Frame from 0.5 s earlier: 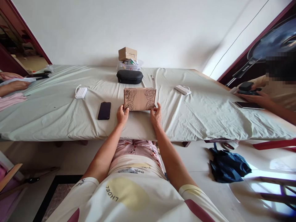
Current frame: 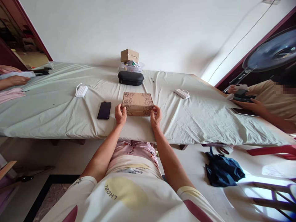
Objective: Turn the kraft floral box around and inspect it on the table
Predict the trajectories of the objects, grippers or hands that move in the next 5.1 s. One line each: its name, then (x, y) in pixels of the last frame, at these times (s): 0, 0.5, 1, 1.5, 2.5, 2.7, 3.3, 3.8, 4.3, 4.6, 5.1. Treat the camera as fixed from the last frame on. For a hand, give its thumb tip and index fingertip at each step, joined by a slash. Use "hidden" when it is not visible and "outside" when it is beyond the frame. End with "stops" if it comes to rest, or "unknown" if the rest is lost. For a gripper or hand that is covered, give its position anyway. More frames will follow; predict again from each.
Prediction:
black pen: hidden (153, 108) (161, 110) stops
left hand: (124, 106)/(122, 104) (124, 107)/(120, 102) (124, 107)/(120, 102) (127, 108)/(124, 102) (133, 109)/(127, 102) (138, 114)/(133, 104) (137, 114)/(136, 106) (135, 112)/(134, 106) (132, 110)/(131, 105) (131, 110)/(129, 105) (131, 110)/(128, 107)
right hand: (152, 110)/(153, 105) (150, 114)/(149, 111) (154, 115)/(157, 113) (146, 110)/(151, 104) (140, 116)/(141, 117) (141, 116)/(138, 113) (145, 113)/(144, 106) (149, 114)/(149, 105) (147, 115)/(148, 108) (151, 112)/(150, 109) (152, 113)/(153, 105)

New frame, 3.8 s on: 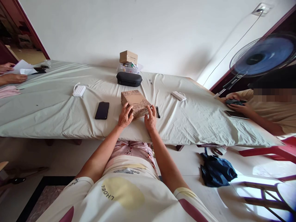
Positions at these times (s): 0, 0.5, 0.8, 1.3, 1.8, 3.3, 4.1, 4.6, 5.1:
left hand: (133, 113)/(132, 106) (130, 111)/(129, 105) (129, 110)/(127, 105) (129, 111)/(126, 108) (127, 113)/(127, 114) (132, 113)/(128, 103) (134, 114)/(134, 108) (131, 111)/(132, 107) (130, 112)/(133, 110)
right hand: (147, 114)/(147, 106) (145, 116)/(146, 109) (148, 113)/(148, 110) (150, 114)/(151, 106) (145, 114)/(146, 106) (142, 116)/(139, 112) (144, 115)/(143, 107) (140, 116)/(138, 109) (145, 114)/(146, 106)

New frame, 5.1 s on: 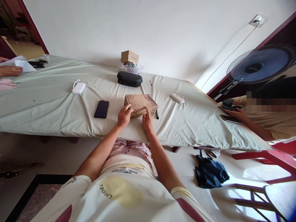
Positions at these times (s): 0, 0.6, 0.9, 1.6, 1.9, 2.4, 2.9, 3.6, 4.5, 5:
left hand: (129, 112)/(133, 110) (126, 110)/(130, 107) (125, 110)/(124, 103) (135, 114)/(120, 102) (134, 113)/(119, 101) (124, 107)/(121, 104) (122, 111)/(122, 110) (135, 116)/(121, 103) (128, 109)/(121, 105) (125, 111)/(120, 104)
right hand: (144, 115)/(145, 107) (150, 116)/(153, 108) (147, 117)/(150, 111) (139, 114)/(153, 107) (142, 114)/(153, 107) (152, 114)/(153, 109) (144, 118)/(149, 108) (139, 115)/(154, 108) (150, 114)/(151, 111) (144, 116)/(148, 110)

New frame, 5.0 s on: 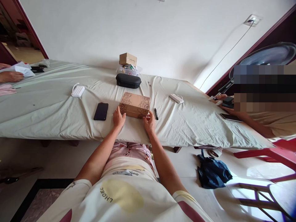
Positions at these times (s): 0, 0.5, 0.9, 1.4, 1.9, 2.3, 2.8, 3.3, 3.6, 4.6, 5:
left hand: (124, 112)/(119, 106) (128, 114)/(117, 105) (131, 113)/(128, 105) (133, 117)/(133, 109) (132, 115)/(131, 110) (129, 113)/(127, 108) (130, 115)/(129, 112) (129, 115)/(128, 116) (128, 114)/(128, 115) (135, 119)/(126, 104) (130, 115)/(124, 103)
right hand: (144, 117)/(147, 111) (140, 119)/(146, 111) (137, 120)/(135, 116) (138, 118)/(139, 110) (145, 117)/(150, 108) (144, 117)/(147, 110) (148, 115)/(151, 111) (142, 117)/(142, 117) (139, 118)/(142, 116) (135, 120)/(135, 120) (144, 116)/(145, 114)

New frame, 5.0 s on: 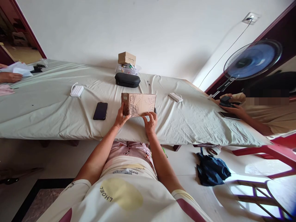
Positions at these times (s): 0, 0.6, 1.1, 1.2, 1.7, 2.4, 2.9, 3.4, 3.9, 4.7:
kraft floral box: (139, 105) (138, 104) (137, 107) (137, 107) (137, 107) (138, 105) (136, 103) (132, 104) stops
left hand: (130, 114)/(124, 103) (123, 108)/(124, 104) (126, 110)/(124, 107) (126, 111)/(124, 108) (126, 113)/(124, 110) (124, 110)/(120, 106) (123, 107)/(123, 101) (123, 113)/(121, 107) (127, 122)/(128, 120) (120, 111)/(118, 103)
right hand: (143, 115)/(145, 113) (154, 114)/(153, 113) unknown

